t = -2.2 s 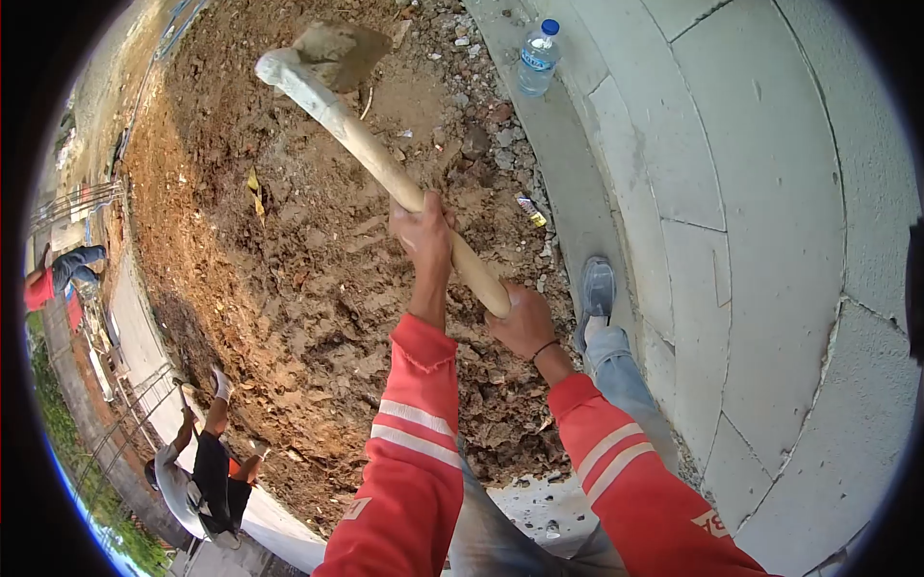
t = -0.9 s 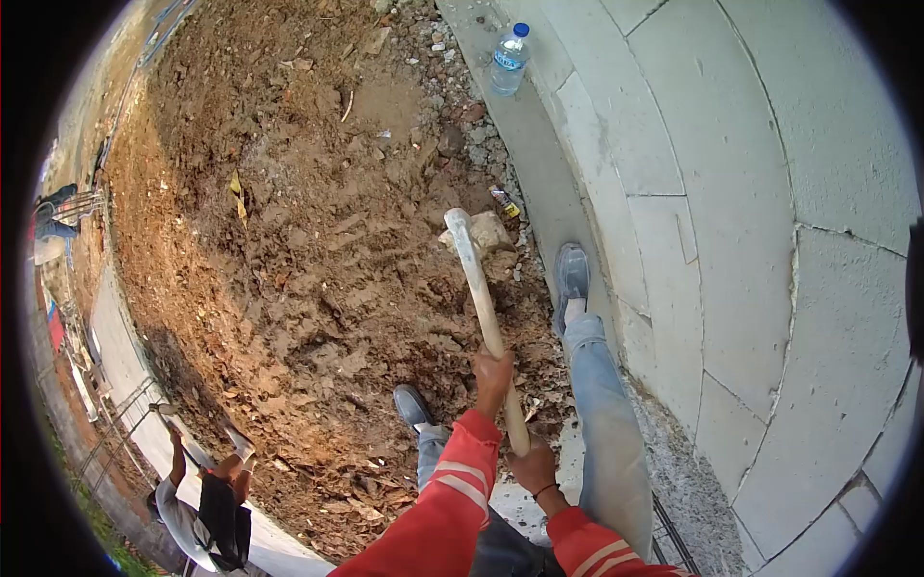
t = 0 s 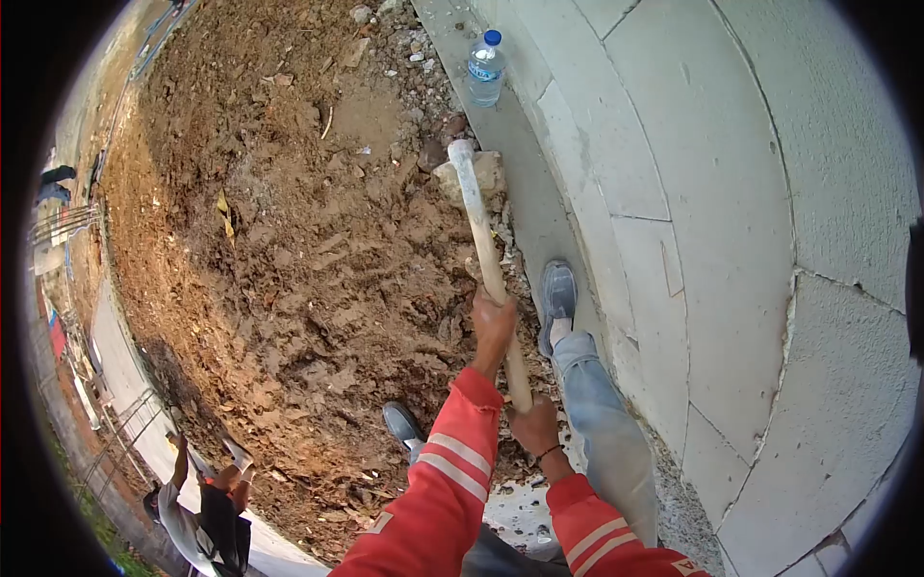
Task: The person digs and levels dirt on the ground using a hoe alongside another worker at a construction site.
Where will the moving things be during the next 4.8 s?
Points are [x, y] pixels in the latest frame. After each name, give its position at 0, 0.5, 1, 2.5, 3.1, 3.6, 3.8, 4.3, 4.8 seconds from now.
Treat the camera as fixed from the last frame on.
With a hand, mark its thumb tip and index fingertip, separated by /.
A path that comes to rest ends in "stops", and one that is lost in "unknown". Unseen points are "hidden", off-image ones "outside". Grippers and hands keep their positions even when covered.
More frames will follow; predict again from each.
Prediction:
wooden-handled hoe: [481, 234] [401, 152] [472, 256] [502, 379] [492, 384] [499, 375] [499, 376] [502, 365] [487, 443]
small yellow, white and black wrapper: [484, 228] [484, 228] [484, 228] [484, 228] [521, 374] [517, 378] [547, 355] [561, 235] [561, 235]
left hand: [513, 293]/[501, 291] [458, 195]/[450, 201] [495, 294]/[488, 301] [513, 413]/[507, 411] [508, 404]/[497, 402] [515, 400]/[505, 394] [515, 398]/[506, 397] [517, 372]/[511, 375] [498, 479]/[490, 472]
right hand: [506, 408]/[515, 406] [492, 311]/[498, 294] [494, 398]/[503, 398] [498, 484]/[495, 489] [519, 373]/[517, 378] [516, 369]/[519, 373] [538, 358]/[559, 345] [507, 418]/[518, 415] [489, 547]/[497, 545]

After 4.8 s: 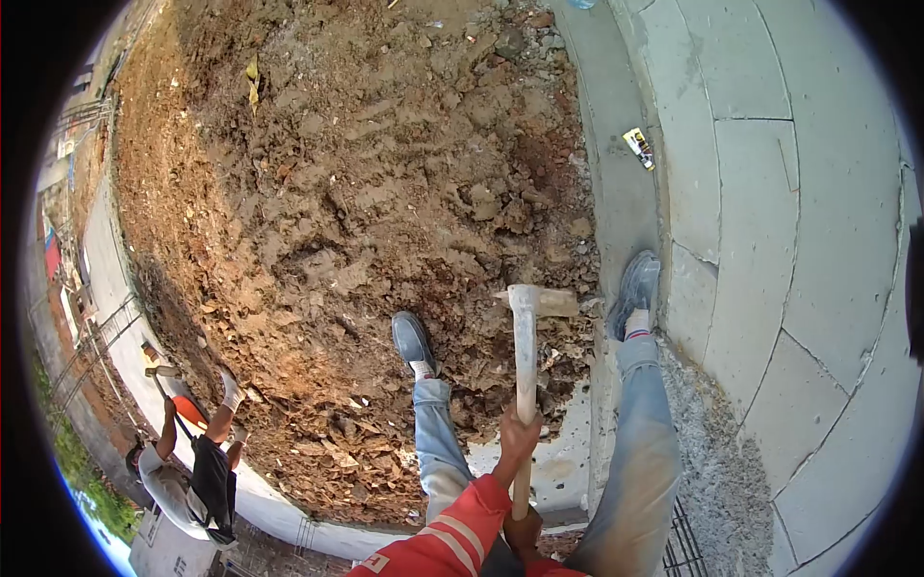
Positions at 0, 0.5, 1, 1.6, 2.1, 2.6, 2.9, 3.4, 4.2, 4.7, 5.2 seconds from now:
wooden-handled hoe: [525, 368] [458, 121] [437, 304] [441, 348] [320, 149] [504, 295] [500, 291] [483, 301] [527, 406] [553, 447] [399, 288]
left hand: [537, 414]/[527, 405] [483, 147]/[473, 150] [492, 381]/[480, 378] [479, 369]/[471, 370] [411, 229]/[390, 222] [529, 330]/[518, 329] [519, 324]/[512, 328] [497, 308]/[492, 313] [535, 396]/[523, 390] [570, 464]/[563, 463] [419, 281]/[405, 276]
right hand: [507, 504]/[515, 502] [494, 295]/[509, 284] [498, 479]/[509, 471] [513, 483]/[528, 467] [465, 375]/[478, 345] [528, 446]/[543, 431] [510, 440]/[525, 426] [462, 426]/[484, 416] [539, 492]/[550, 477] [564, 528]/[572, 521] [446, 406]/[454, 389]

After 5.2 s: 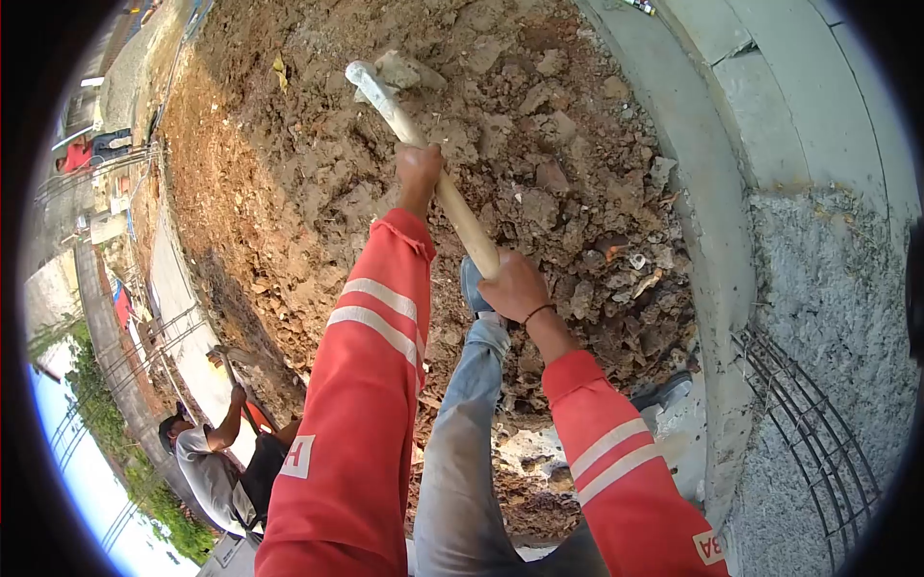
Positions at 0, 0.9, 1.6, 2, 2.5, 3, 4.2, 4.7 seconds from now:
wooden-handled hoe: [404, 130] [639, 367] [663, 285] [623, 411] [626, 370] [691, 449] hidden hidden
left hand: [437, 142]/[422, 144] [666, 377]/[658, 380] [670, 287]/[655, 284] [649, 424]/[646, 427] [651, 384]/[646, 386] [711, 445]/[707, 444] outside unknown
right hand: [484, 279]/[495, 260] [680, 500]/[691, 489] [668, 446]/[679, 431] [669, 520]/[678, 512] [659, 506]/[672, 498] [713, 545]/[720, 541] outside outside

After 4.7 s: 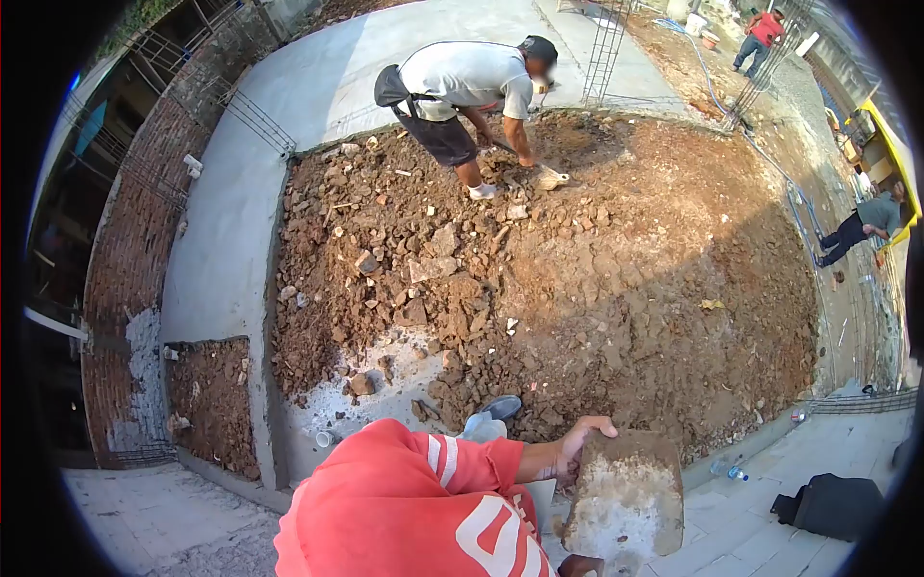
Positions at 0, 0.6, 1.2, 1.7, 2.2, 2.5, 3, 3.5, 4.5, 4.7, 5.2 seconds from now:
wooden-handled hoe: [624, 508] [684, 471] [633, 479] [603, 472] [578, 441] [586, 396] [694, 291] [672, 221] [682, 180] [688, 172] [664, 205]
left hand: [611, 427]/[634, 445] [463, 392]/[466, 387] [375, 417]/[374, 414] [427, 403]/[422, 401] [516, 269]/[516, 265] [527, 258]/[524, 256] [686, 267]/[676, 268] [660, 228]/[654, 221] [650, 205]/[649, 206] [675, 194]/[671, 195] [632, 223]/[628, 225]
right hand: [592, 515]/[587, 520] [633, 475]/[631, 481] [615, 489]/[616, 492] [587, 480]/[588, 488] [555, 459]/[556, 473] [570, 415]/[569, 431] [688, 301]/[694, 306] [658, 224]/[663, 234] [658, 183]/[664, 187] [684, 167]/[688, 170] [638, 210]/[646, 214]

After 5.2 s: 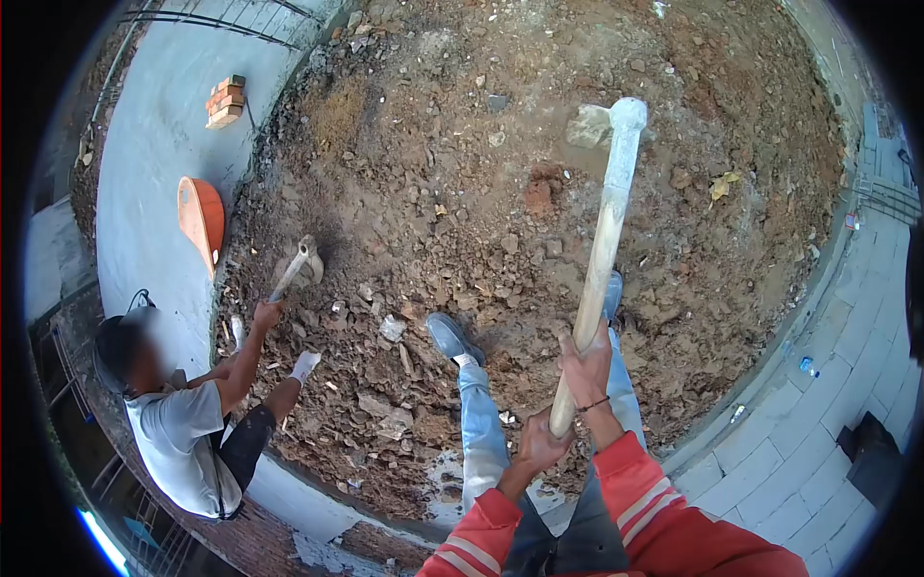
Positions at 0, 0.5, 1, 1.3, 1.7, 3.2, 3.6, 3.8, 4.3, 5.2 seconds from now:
wooden-handled hoe: [609, 224] [572, 172] [638, 255] [733, 146] [590, 273] [662, 189] [536, 283] [533, 280] [552, 264] [627, 179]
left hand: [571, 416]/[564, 408] [589, 303]/[580, 309] [621, 437]/[609, 433] [691, 256]/[678, 245] [550, 412]/[540, 398] [595, 352]/[588, 333] [546, 399]/[531, 392] [540, 404]/[528, 396] [574, 382]/[555, 380] [603, 287]/[591, 263]
right hand: [564, 330]/[585, 314] [555, 213]/[563, 213] [612, 348]/[619, 339] [704, 153]/[705, 158] [552, 329]/[558, 328] [610, 255]/[616, 256] [518, 315]/[524, 320] [516, 326]/[526, 328] [536, 289]/[539, 291] [601, 194]/[603, 203]

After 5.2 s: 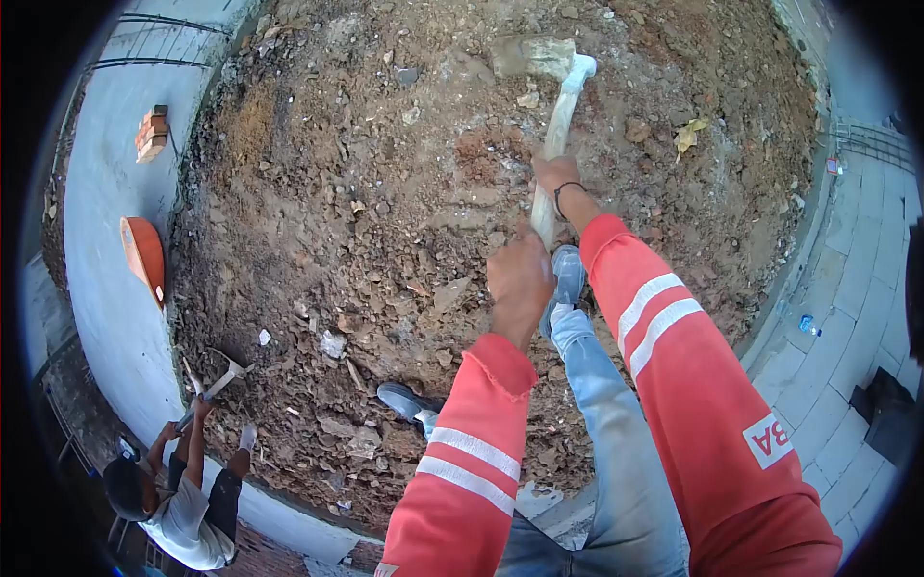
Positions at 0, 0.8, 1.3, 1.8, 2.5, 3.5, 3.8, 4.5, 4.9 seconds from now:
wooden-handled hoe: [559, 127] [407, 413] [344, 260] [385, 371] [177, 174] [325, 307] [308, 295] [302, 293] [306, 347]
left hand: [544, 269]/[522, 239] [387, 518]/[374, 500] [393, 413]/[369, 397] [425, 507]/[404, 494] [278, 322]/[275, 301] [377, 466]/[369, 450] [389, 506]/[379, 486] [357, 406]/[354, 396] [354, 483]/[350, 468]
right hand: [532, 153]/[539, 165] [385, 441]/[393, 440] [335, 325]/[348, 318] [382, 431]/[387, 432] [189, 182]/[211, 155] [334, 362]/[348, 347] [294, 433]/[302, 406] [313, 315]/[322, 318] [312, 376]/[319, 376]

